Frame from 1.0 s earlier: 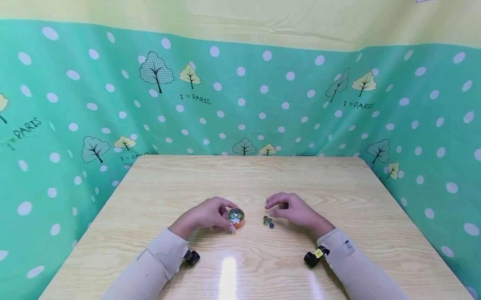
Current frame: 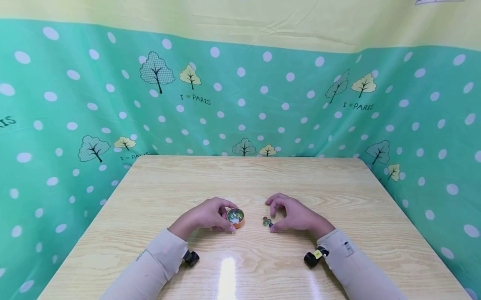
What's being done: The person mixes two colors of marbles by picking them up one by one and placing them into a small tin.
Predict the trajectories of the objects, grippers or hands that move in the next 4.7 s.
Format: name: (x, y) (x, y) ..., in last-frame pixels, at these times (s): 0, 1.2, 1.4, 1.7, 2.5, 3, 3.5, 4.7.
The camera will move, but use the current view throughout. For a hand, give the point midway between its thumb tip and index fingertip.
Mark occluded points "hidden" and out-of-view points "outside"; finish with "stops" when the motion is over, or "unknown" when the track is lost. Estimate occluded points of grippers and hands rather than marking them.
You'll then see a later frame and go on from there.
blue glass marble: (271, 225) (271, 222) (271, 222) (272, 221) (272, 216) (271, 212) (269, 210) (258, 204)
amber-green glass marble: (265, 218) (256, 215) (254, 214) (252, 213) (246, 212) stops
right hand: (269, 225) (271, 225) (270, 225) (271, 223) (270, 218) (270, 214) (269, 212) (257, 207)

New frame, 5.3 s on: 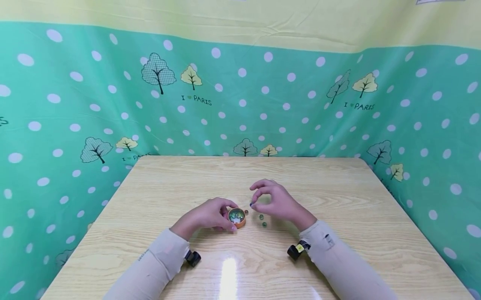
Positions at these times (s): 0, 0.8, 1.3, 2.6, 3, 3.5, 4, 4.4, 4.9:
blue glass marble: (251, 204) (247, 206) (244, 209) (235, 220) stops
right hand: (250, 207) (246, 209) (243, 212) (241, 213) (242, 213) (244, 210) (245, 206) (244, 207) (242, 213)

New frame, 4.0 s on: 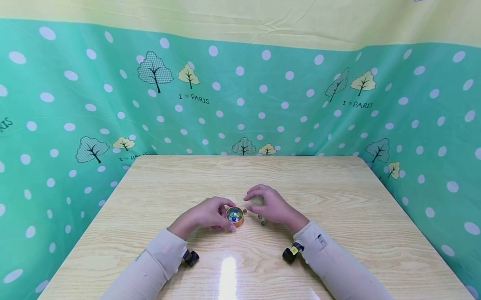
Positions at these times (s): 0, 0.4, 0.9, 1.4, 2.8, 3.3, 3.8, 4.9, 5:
right hand: (243, 206) (242, 207) (241, 212) (242, 215) (243, 218) (247, 216) (248, 216) stops

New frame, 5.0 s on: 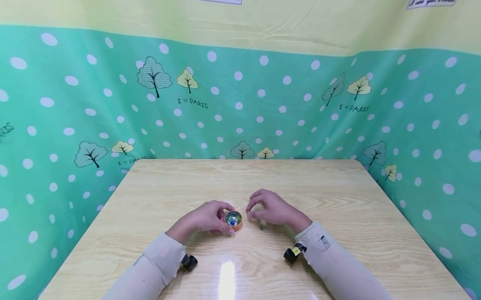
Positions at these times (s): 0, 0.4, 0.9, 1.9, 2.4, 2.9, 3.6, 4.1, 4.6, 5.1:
amber-green glass marble: (247, 212) (246, 212) (245, 212) (241, 216) (239, 217) (238, 217) (236, 221) (236, 221) hidden hidden
right hand: (246, 215) (244, 215) (242, 215) (238, 218) (237, 220) (236, 219) (236, 218) (238, 216) (243, 214) (247, 214)

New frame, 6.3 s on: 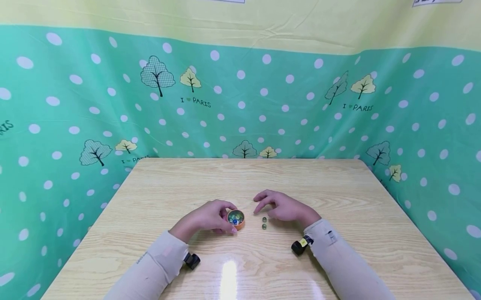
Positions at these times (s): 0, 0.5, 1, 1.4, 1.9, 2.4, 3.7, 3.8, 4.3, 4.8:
green glass marble: (265, 220) (265, 220) (265, 220) (263, 219) (264, 220) (263, 219) (258, 212) (259, 211) (256, 209) (252, 209)
right hand: (260, 215) (261, 222) (261, 223) (262, 223) (262, 222) (261, 220) (257, 214) (256, 213) (252, 211) (249, 212)

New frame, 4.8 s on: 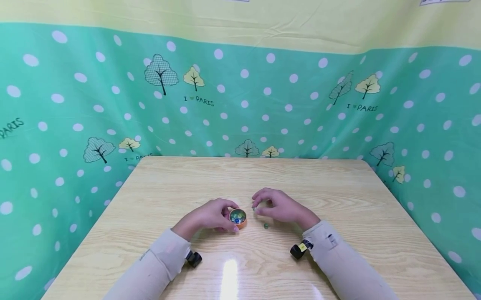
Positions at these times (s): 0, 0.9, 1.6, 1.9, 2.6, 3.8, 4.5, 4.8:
green glass marble: (255, 209) (251, 208) (248, 209) (246, 209) (244, 209) (243, 210) (241, 217) (241, 217)
right hand: (252, 211) (248, 210) (245, 212) stops

